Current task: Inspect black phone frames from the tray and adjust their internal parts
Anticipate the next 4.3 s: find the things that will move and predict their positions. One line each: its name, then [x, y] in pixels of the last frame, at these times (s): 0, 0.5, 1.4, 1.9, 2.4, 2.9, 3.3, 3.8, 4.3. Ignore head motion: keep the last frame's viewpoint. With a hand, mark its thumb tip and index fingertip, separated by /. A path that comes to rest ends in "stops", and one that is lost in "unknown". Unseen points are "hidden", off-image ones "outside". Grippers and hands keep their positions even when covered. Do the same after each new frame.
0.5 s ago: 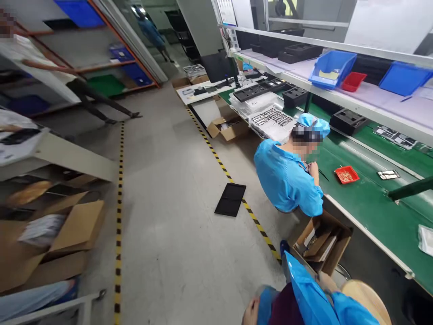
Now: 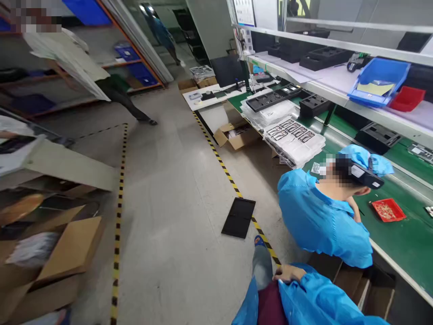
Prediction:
black phone frame with flex cable: [279, 137] [279, 137] [279, 137] [275, 137] [274, 136] [274, 125] [273, 115] [280, 113] [286, 108]
right hand: [267, 272]/[272, 272] [249, 192]/[249, 193] [271, 139]/[275, 139] [273, 139]/[276, 140] [275, 135]/[276, 137] [276, 123]/[275, 128] [277, 115]/[274, 121] [281, 113]/[279, 119] [282, 106]/[283, 108]

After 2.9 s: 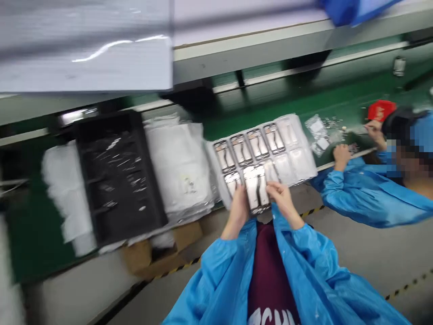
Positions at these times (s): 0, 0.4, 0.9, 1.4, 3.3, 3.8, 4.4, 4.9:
black phone frame with flex cable: [256, 188] [255, 195] [278, 188] [296, 179] [293, 178] [275, 196] [271, 206] [269, 207]
right hand: [264, 187]/[262, 186] [272, 192]/[264, 194] [297, 192]/[288, 192] [310, 196]/[305, 192] [317, 187]/[300, 183] [284, 203]/[284, 201] [275, 212]/[281, 213] [270, 214]/[278, 215]

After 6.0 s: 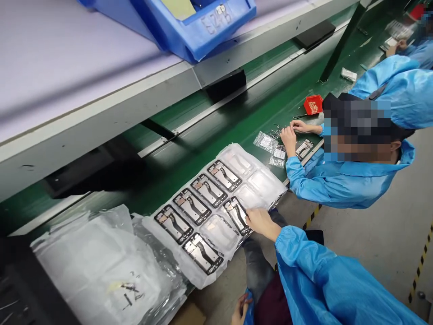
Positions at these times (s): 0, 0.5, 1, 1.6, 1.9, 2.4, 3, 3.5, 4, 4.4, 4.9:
black phone frame with flex cable: [238, 217] [238, 219] [240, 215] [236, 218] [238, 217] [233, 228] outside outside outside outside outside
left hand: [249, 298]/[252, 299] [258, 293]/[257, 300] unknown
right hand: [244, 219]/[249, 217] [246, 218]/[245, 216] [247, 216]/[246, 213] [247, 217]/[244, 213] [248, 215]/[245, 214] [240, 224]/[243, 222] [188, 320]/[195, 304] outside/[193, 313] outside/[193, 319] outside/[190, 319] outside/[193, 317]

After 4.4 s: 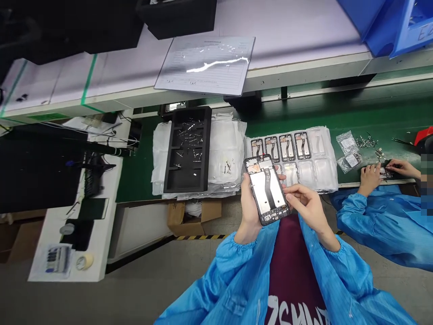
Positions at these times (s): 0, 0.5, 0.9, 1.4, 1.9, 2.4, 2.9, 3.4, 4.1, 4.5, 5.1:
black phone frame with flex cable: [267, 189] [269, 190] [270, 189] [272, 190] [279, 195] [282, 200] [284, 197] [297, 191] [313, 191] [321, 196] [325, 195]
left hand: [247, 170]/[275, 166] [250, 171]/[277, 170] [258, 172]/[280, 173] [259, 174]/[283, 175] [265, 177]/[286, 173] [278, 180]/[298, 183] [280, 184]/[301, 188] [289, 175]/[301, 178] [301, 177]/[310, 180] [310, 184]/[315, 186] [314, 185]/[319, 188]
right hand: [286, 195]/[282, 195] [287, 199]/[283, 196] [288, 195]/[288, 195] [279, 199]/[275, 196] [276, 200]/[270, 192] [279, 203]/[273, 201] [280, 204]/[276, 204] [301, 206]/[297, 203] [331, 204]/[325, 205] [332, 203]/[329, 205] [339, 191]/[336, 192]

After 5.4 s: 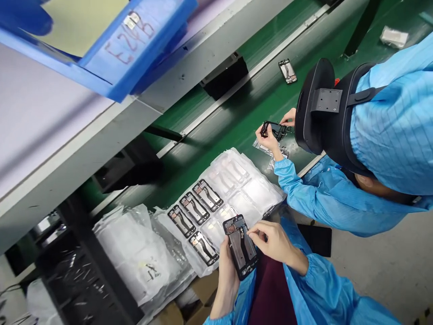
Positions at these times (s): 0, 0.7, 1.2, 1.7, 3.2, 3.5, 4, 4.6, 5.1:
black phone frame with flex cable: [241, 246] [243, 233] [239, 234] [196, 272] outside outside outside outside outside
left hand: [231, 235]/[240, 229] [234, 225]/[243, 219] [229, 226]/[239, 221] [173, 256]/[195, 235] outside outside outside outside outside
right hand: [251, 234]/[248, 239] [266, 211]/[263, 215] [261, 212]/[259, 217] [203, 256]/[199, 247] [140, 314]/[166, 275] outside/[137, 284] outside outside outside

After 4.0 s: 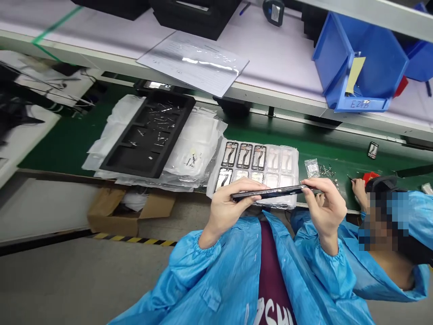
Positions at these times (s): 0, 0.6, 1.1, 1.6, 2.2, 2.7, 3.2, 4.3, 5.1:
black phone frame with flex cable: [269, 192] [261, 194] [255, 193] [254, 196] [255, 195] [256, 199] [260, 202] [266, 204] [270, 206]
left hand: [264, 197]/[265, 191] [250, 187]/[238, 167] [250, 179]/[238, 166] [264, 190]/[244, 168] [266, 191]/[245, 167] [262, 193]/[248, 170] [261, 193]/[251, 173] [259, 190]/[256, 160] [264, 198]/[257, 161]
right hand: [305, 189]/[304, 184] [294, 202]/[294, 201] [281, 207]/[278, 205] [276, 204]/[271, 209] [276, 204]/[271, 208] [276, 207]/[273, 214] [274, 205]/[269, 210] [274, 194]/[273, 194] [268, 197]/[266, 200]

